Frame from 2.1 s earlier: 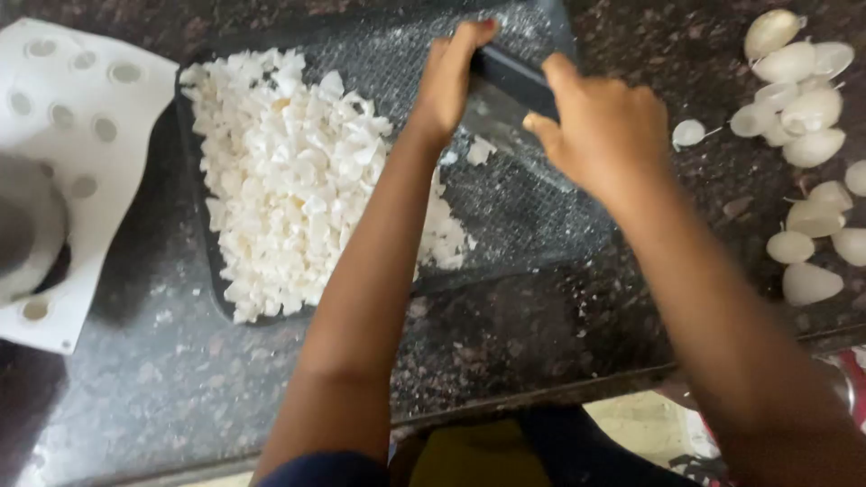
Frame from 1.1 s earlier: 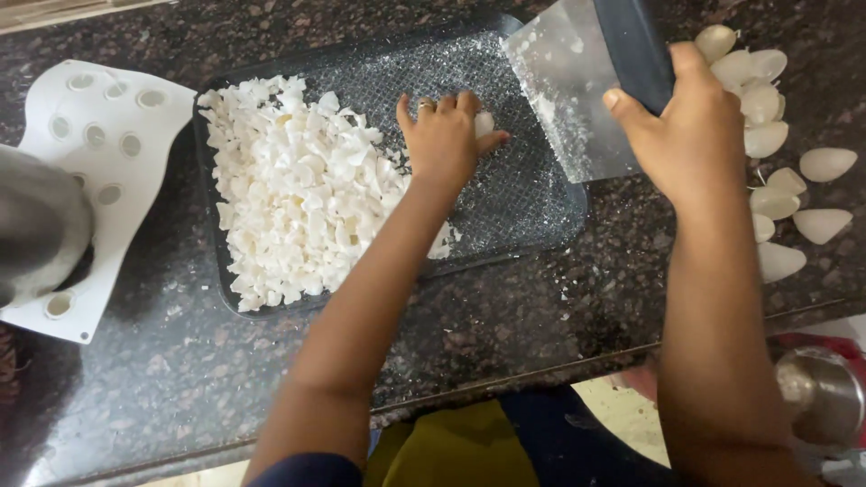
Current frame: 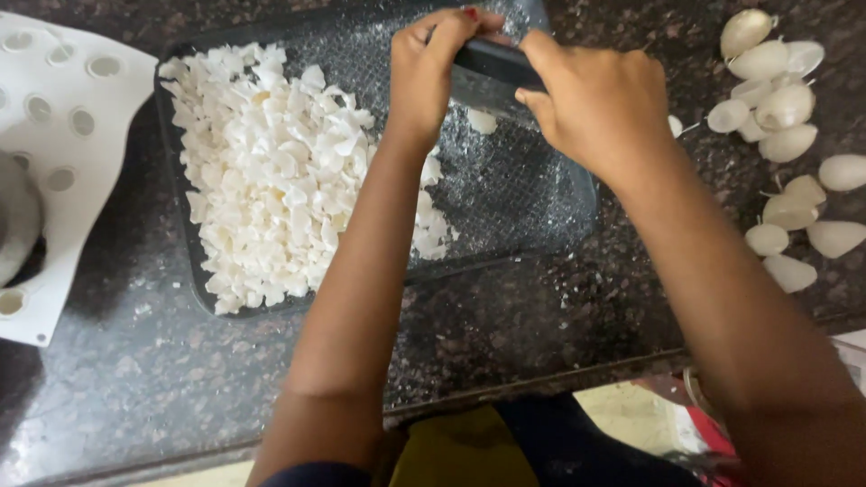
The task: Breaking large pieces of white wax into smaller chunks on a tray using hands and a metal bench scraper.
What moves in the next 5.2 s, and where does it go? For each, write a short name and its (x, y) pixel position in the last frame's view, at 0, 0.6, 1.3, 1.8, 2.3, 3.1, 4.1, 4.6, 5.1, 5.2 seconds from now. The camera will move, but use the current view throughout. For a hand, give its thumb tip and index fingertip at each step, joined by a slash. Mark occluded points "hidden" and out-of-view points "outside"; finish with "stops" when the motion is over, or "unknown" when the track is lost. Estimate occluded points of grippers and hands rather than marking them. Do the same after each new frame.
metal bench scraper with dark handle: (492, 78) (493, 80) (491, 55) (474, 107) (463, 109) (527, 68) outside (476, 30) (455, 46) (439, 35)
jagged white wax chunk: (482, 119) (482, 119) (482, 119) (482, 119) (482, 119) (482, 119) (482, 119) (482, 119) (398, 82) hidden
left hand: (467, 10)/(496, 19) (464, 6)/(491, 17) outside (435, 1)/(466, 14) (430, 29)/(457, 39) (300, 2)/(327, 19) (315, 74)/(315, 54) (383, 98)/(386, 83) (365, 106)/(366, 91) (339, 95)/(341, 83)
right hand: (519, 97)/(540, 58) (516, 93)/(536, 47) (524, 76)/(557, 23) (501, 129)/(527, 89) (484, 129)/(505, 97) (551, 77)/(575, 6) outside (505, 44)/outside (492, 46)/(504, 12) (465, 51)/outside

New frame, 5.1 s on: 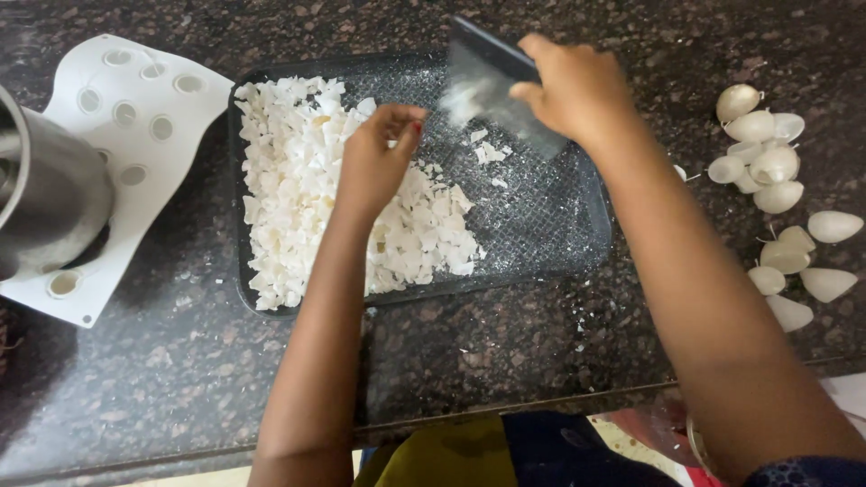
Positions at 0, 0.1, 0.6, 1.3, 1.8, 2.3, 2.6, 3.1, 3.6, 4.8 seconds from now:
metal bench scraper with dark handle: (498, 88) (488, 76) (425, 130) (445, 128) (595, 126) (537, 142) (779, 127) (836, 406) outside (584, 149)
rounded white wax piece with wick: (727, 169) (727, 169) (727, 169) (727, 169) (727, 169) (727, 169) (727, 169) (727, 169) (724, 192) (551, 172)
left hand: (419, 128)/(421, 117) (400, 118)/(401, 108) (357, 106)/(359, 97) (529, 281)/(523, 252) (526, 273)/(523, 224) (515, 284)/(520, 251) (631, 246)/(644, 226) (784, 150)/(843, 116) (762, 210)/(771, 181) (557, 78)/(558, 63)
right hand: (529, 90)/(541, 64) (509, 90)/(522, 49) (446, 155)/(455, 153) (488, 162)/(492, 136) (600, 165)/(622, 145) (562, 179)/(573, 142) (816, 168)/(831, 137) outside outside (608, 167)/(621, 126)

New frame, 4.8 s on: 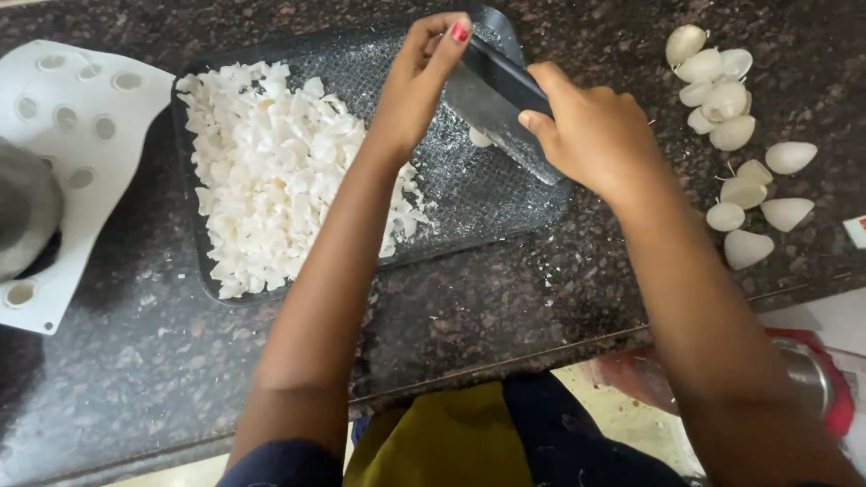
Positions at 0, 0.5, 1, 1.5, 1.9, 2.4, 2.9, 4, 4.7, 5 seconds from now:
metal bench scraper with dark handle: (501, 106) (489, 103) (505, 107) (658, 94) (667, 113) (652, 125) (616, 123) (596, 122) (589, 106) (505, 101)
rounded white wax piece with wick: (480, 137) (480, 137) (469, 95) (459, 54) (462, 26) (464, 110) hidden (466, 135) stops
left hand: (456, 30)/(463, 17) (472, 40)/(470, 66) (476, 29)/(476, 52) (496, 99)/(460, 67) (462, 42)/(446, 17) (481, 91)/(447, 111) (488, 88)/(464, 78) (353, 159)/(339, 144) (450, 145)/(473, 89) (434, 2)/(461, 4)
right hand: (526, 121)/(534, 77) (505, 117)/(514, 76) (520, 117)/(531, 80) (686, 117)/(717, 82) (699, 140)/(725, 102) (683, 144)/(703, 114) (650, 146)/(672, 110) (628, 140)/(646, 103) (626, 125)/(648, 78) (535, 113)/(545, 66)

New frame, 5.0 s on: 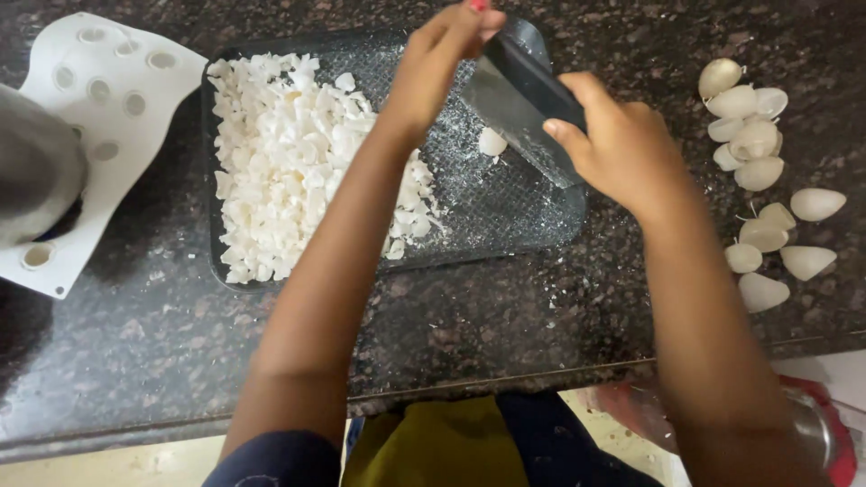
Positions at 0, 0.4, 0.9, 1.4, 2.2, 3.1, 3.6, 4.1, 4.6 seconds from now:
metal bench scraper with dark handle: (525, 108) (521, 104) (498, 104) (493, 113) (521, 120) (474, 139) (641, 66) (558, 100) (517, 105)
left hand: (470, 10)/(494, 15) (512, 13)/(515, 26) (491, 32)/(509, 34) (480, 54)/(518, 34) (526, 41)/(554, 35) (477, 47)/(486, 60) (542, 140)/(513, 94) (473, 82)/(478, 38) (503, 39)/(510, 49)
right hand: (551, 123)/(566, 80) (537, 112)/(552, 68) (513, 117)/(527, 67) (509, 133)/(523, 88) (531, 130)/(557, 86) (489, 144)/(508, 112) (671, 65)/(712, 18) (587, 123)/(611, 78) (534, 123)/(549, 76)

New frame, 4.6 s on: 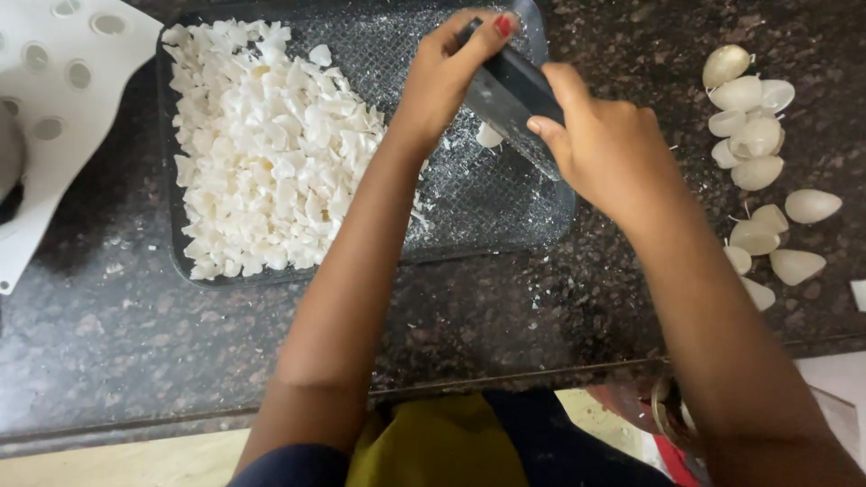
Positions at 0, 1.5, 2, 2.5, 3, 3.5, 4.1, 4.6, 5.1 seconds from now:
metal bench scraper with dark handle: (514, 100) (495, 102) (475, 119) (344, 99) (690, 104) (604, 131) (518, 114) (544, 106) (543, 106)
rounded white wax piece with wick: (490, 134) (490, 134) (490, 134) (503, 140) (517, 146) (501, 144) stops
left hand: (503, 26)/(508, 35) (469, 5)/(506, 26) (450, 10)/(454, 3) (239, 129)/(221, 100) (532, 177)/(514, 133) (458, 146)/(489, 89) (522, 6)/(517, 30) (564, 9)/(546, 44) (555, 5)/(545, 38)
right hand: (532, 122)/(551, 70) (512, 107)/(536, 59) (499, 125)/(516, 92) (386, 135)/(404, 78) (720, 127)/(766, 97) (641, 150)/(684, 101) (529, 128)/(561, 77) (556, 126)/(592, 86) (553, 120)/(589, 84)

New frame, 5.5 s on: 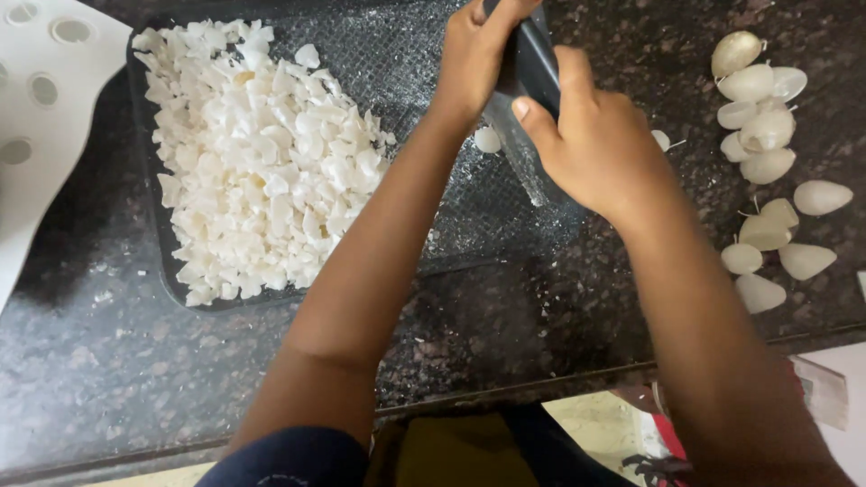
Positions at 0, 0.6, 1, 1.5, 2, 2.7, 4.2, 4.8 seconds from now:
metal bench scraper with dark handle: (521, 103) (525, 110) (507, 100) (510, 95) (517, 105) (564, 84) (577, 125) (505, 129)
rounded white wax piece with wick: (487, 139) (487, 139) (487, 139) (487, 139) (487, 139) (487, 139) (488, 164) (474, 167)
left hand: outside/(513, 30) (542, 0)/(530, 36) (498, 8)/(489, 44) (502, 7)/(496, 42) (501, 18)/(501, 42) (473, 74)/(458, 61) (501, 174)/(466, 147) (505, 34)/(490, 25)
right hand: (527, 108)/(559, 60) (542, 108)/(572, 61) (516, 123)/(546, 58) (511, 120)/(538, 60) (519, 120)/(547, 58) (585, 84)/outside (602, 126)/(641, 84) (518, 140)/(547, 93)

